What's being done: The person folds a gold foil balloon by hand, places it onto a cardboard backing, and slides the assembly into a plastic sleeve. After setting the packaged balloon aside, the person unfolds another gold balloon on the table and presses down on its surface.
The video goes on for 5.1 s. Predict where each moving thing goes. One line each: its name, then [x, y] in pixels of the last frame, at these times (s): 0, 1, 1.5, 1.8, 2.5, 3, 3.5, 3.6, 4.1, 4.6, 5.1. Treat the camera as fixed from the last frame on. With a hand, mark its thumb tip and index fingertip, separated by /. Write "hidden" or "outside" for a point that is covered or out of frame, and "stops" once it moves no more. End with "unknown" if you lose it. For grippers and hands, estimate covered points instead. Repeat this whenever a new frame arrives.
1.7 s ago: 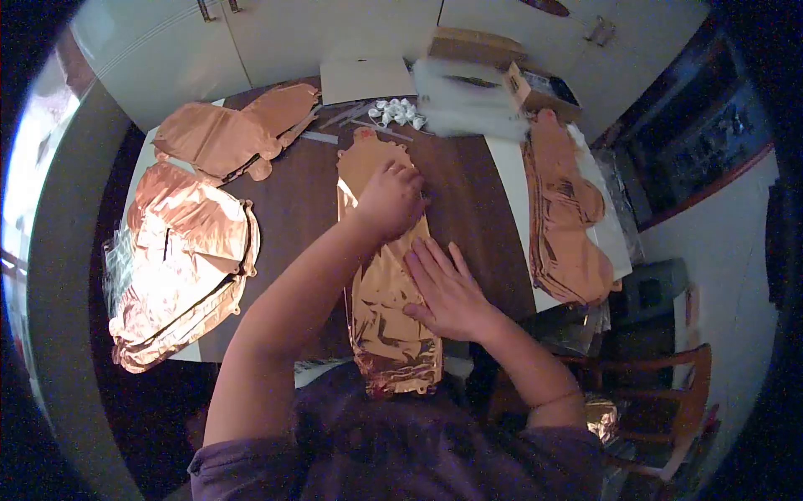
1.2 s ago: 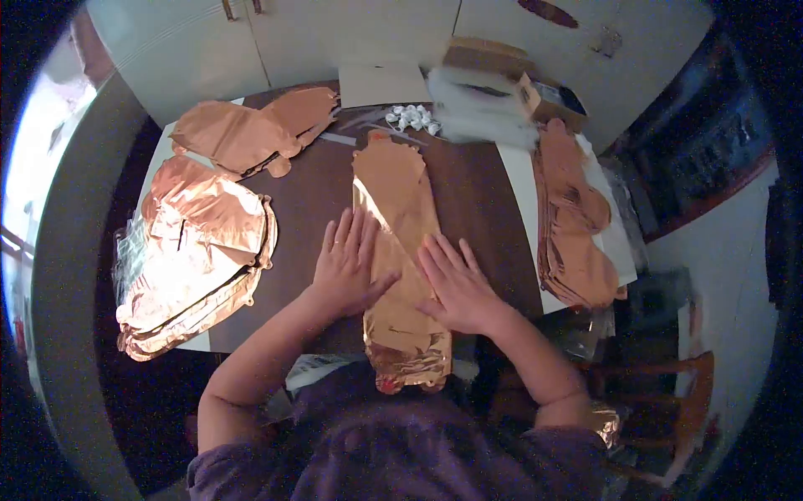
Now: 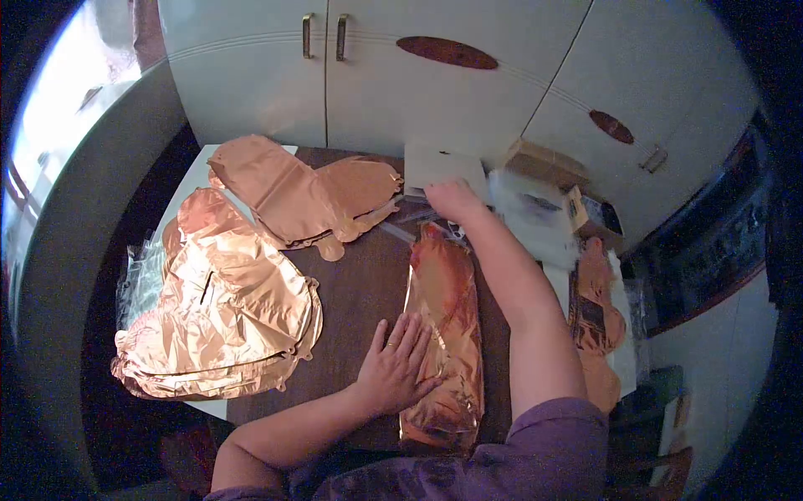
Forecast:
gold foil balloon: [445, 336] [445, 336] [445, 336] [445, 336] [430, 427] [434, 438] [429, 370] [432, 369] [440, 361] [448, 361] [445, 326]
cardboard backing card printed FALL: [444, 169] [506, 138] [467, 353] [460, 371] [445, 383] [440, 396] [435, 396] [438, 396] [442, 381] [549, 302] [445, 412]
left hand: [440, 380]/[426, 328] [429, 367]/[425, 321] [400, 368]/[370, 315] [415, 410]/[429, 367] [398, 426]/[425, 404] [394, 457]/[418, 426] [402, 419]/[400, 384] [409, 422]/[416, 395] [428, 461]/[449, 418] [428, 463]/[452, 433] [433, 434]/[453, 404]
right hand: [435, 198]/[437, 196] [535, 172]/[536, 172] [507, 386]/[483, 396] [461, 458]/[477, 407] [469, 447]/[466, 430] [468, 449]/[463, 440] [467, 413]/[481, 386] [467, 414]/[472, 387] [496, 344]/[502, 323] [596, 304]/[591, 304] [489, 364]/[503, 352]

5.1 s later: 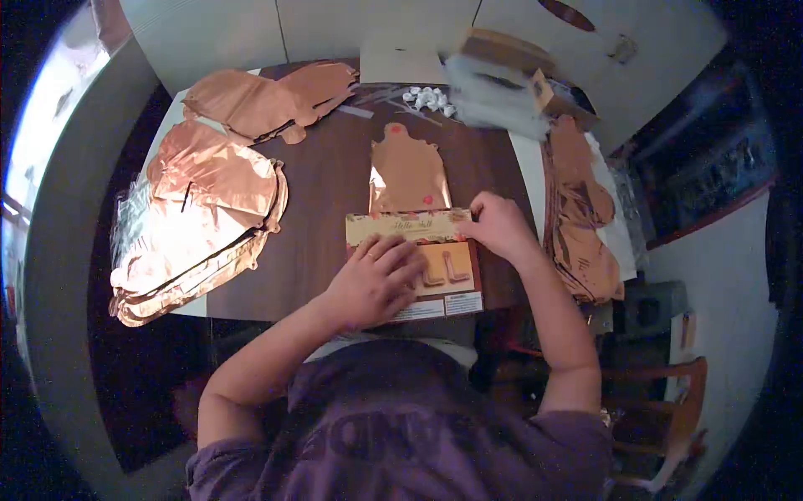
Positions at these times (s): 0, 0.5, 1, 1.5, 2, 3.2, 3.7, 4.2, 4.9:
gold foil balloon: [409, 185] [409, 178] [415, 244] [414, 298] [470, 229] [412, 254] [422, 244] stops
cardboard backing card printed FALL: [415, 266] [413, 262] [414, 259] [411, 312] [480, 236] [423, 275] [428, 265] stops
left hand: [409, 299]/[424, 259] [400, 288]/[418, 255] [380, 278]/[373, 229] [388, 345]/[392, 276] [406, 292]/[384, 229] [375, 311]/[386, 274] [400, 268]/[403, 223] stops
right hand: [461, 221]/[475, 211] [424, 182]/[429, 183] [453, 257]/[442, 233] [443, 338]/[439, 306] [480, 283]/[470, 277] [425, 287]/[442, 239] [424, 279]/[444, 237] [476, 270]/[488, 256] [472, 258]/[473, 266]

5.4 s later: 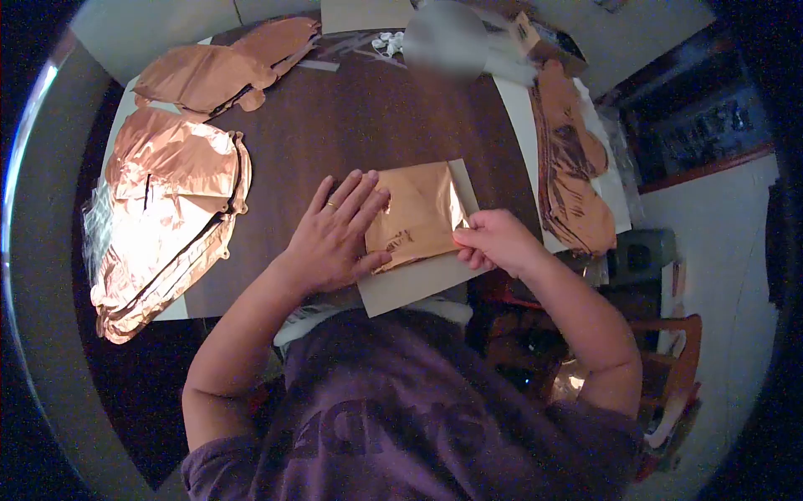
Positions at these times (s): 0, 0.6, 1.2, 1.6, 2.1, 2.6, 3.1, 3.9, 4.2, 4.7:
gold foil balloon: [414, 215] [408, 209] [420, 235] [414, 249] [412, 250] [413, 244] [409, 242] [405, 247] [405, 243] [414, 242]
cardboard backing card printed FALL: [418, 237] [410, 234] [426, 255] [415, 261] [415, 259] [414, 253] [412, 252] [408, 258] [411, 254] [418, 252]
left hand: [385, 253]/[383, 189] [391, 296]/[421, 253] [404, 325]/[429, 277] [385, 281]/[393, 240] [389, 203]/[385, 196] [394, 195]/[374, 186] [385, 200]/[381, 196] [388, 196]/[387, 182] [385, 194]/[379, 183] [403, 228]/[402, 185]
right hand: [453, 233]/[460, 244] [459, 234]/[477, 235] [471, 277]/[460, 268] [430, 289]/[433, 276] [433, 295]/[434, 286] [431, 281]/[424, 285] [425, 287]/[422, 285] [419, 295]/[415, 281] [414, 295]/[415, 297] [414, 299]/[413, 290]

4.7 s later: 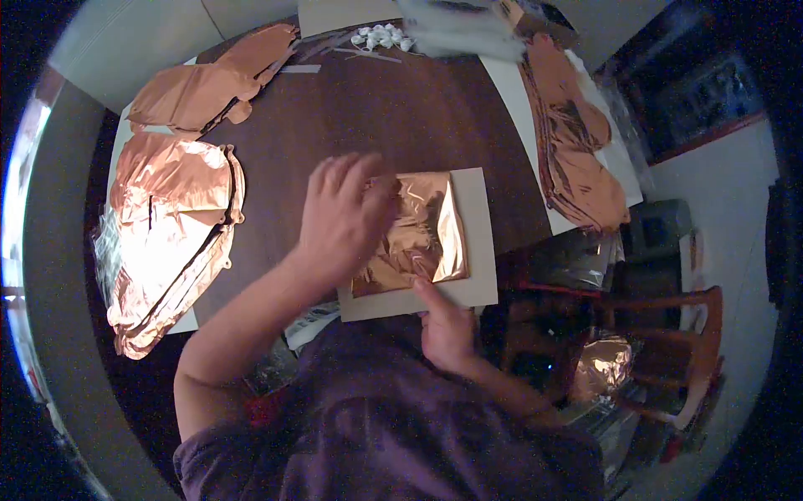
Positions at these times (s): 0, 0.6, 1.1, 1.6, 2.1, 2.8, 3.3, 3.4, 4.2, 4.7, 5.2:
gold foil balloon: [412, 234] [404, 228] [402, 226] [396, 219] [378, 221] [375, 221] [375, 221] [374, 221] [389, 235] stops
cardboard backing card printed FALL: [417, 244] [411, 244] [407, 242] [399, 234] [387, 236] [392, 231] [389, 245] stops
left hand: [395, 220]/[388, 177] [403, 263]/[393, 198] [403, 263]/[384, 187] [391, 258]/[375, 179] [379, 258]/[363, 180] [357, 268]/[334, 180] [354, 257]/[338, 174] [358, 259]/[348, 176] [331, 273]/[339, 212] [335, 292]/[344, 221] [348, 305]/[356, 243]
right hand: [416, 293]/[416, 283] [434, 284]/[430, 303] [431, 298]/[420, 312] [417, 290]/[413, 308] [370, 215]/[388, 162] [399, 213]/[422, 162] [479, 230]/[490, 232] [479, 257]/[492, 260] [462, 285]/[472, 259] [444, 289]/[439, 257] [453, 275]/[463, 255]

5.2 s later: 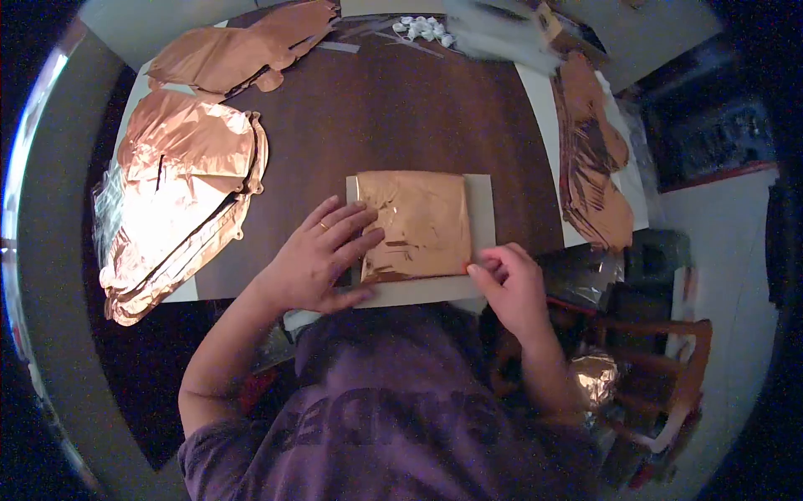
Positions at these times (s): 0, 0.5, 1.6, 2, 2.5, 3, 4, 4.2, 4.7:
gold foil balloon: [414, 225] [415, 228] [416, 225] [420, 221] [408, 192] [405, 185] [410, 191] [409, 189] [417, 183]
cardboard backing card printed FALL: [420, 239] [420, 239] [420, 239] [420, 239] [408, 212] [407, 205] [416, 205] stops
left hand: [364, 291]/[382, 229] [368, 285]/[381, 228] [366, 284]/[381, 227] [365, 281]/[377, 222] [360, 251]/[354, 199] [350, 250]/[362, 204] [364, 241]/[368, 215] [364, 241]/[369, 216] [365, 238]/[372, 191]
right hand: [470, 272]/[482, 255] [469, 273]/[472, 258] [461, 281]/[462, 277] [474, 266]/[475, 267] [461, 252]/[472, 221] [451, 241]/[459, 221] [457, 246]/[465, 220] [460, 242]/[454, 219] [462, 238]/[464, 214]

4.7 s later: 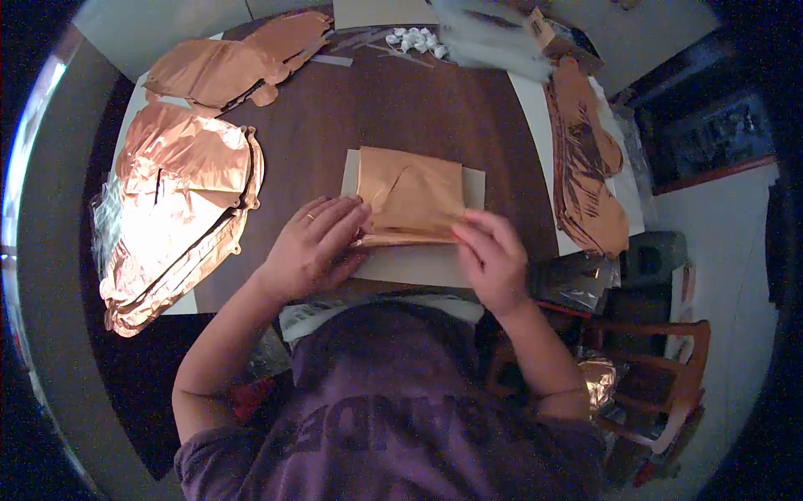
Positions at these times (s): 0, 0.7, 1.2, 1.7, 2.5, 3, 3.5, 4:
gold foil balloon: [410, 198] [420, 99] [436, 82] [410, 150] [399, 152] [401, 194] [403, 187] [398, 179]
cardboard backing card printed FALL: [414, 219] [409, 206] [386, 225] [329, 249] [235, 144] stops
left hand: [360, 252]/[366, 207] [356, 277]/[346, 215] [335, 298]/[325, 243] [254, 307]/[263, 277] [368, 249]/[355, 186] [353, 226]/[356, 189] [364, 227]/[359, 171] [387, 168]/[357, 120]
right hand: [455, 251]/[457, 227] [483, 88]/[481, 75] [506, 122]/[504, 125] [481, 218]/[498, 214] [454, 190]/[464, 182] [470, 216]/[466, 193] [443, 201]/[439, 162] [376, 121]/[366, 95]

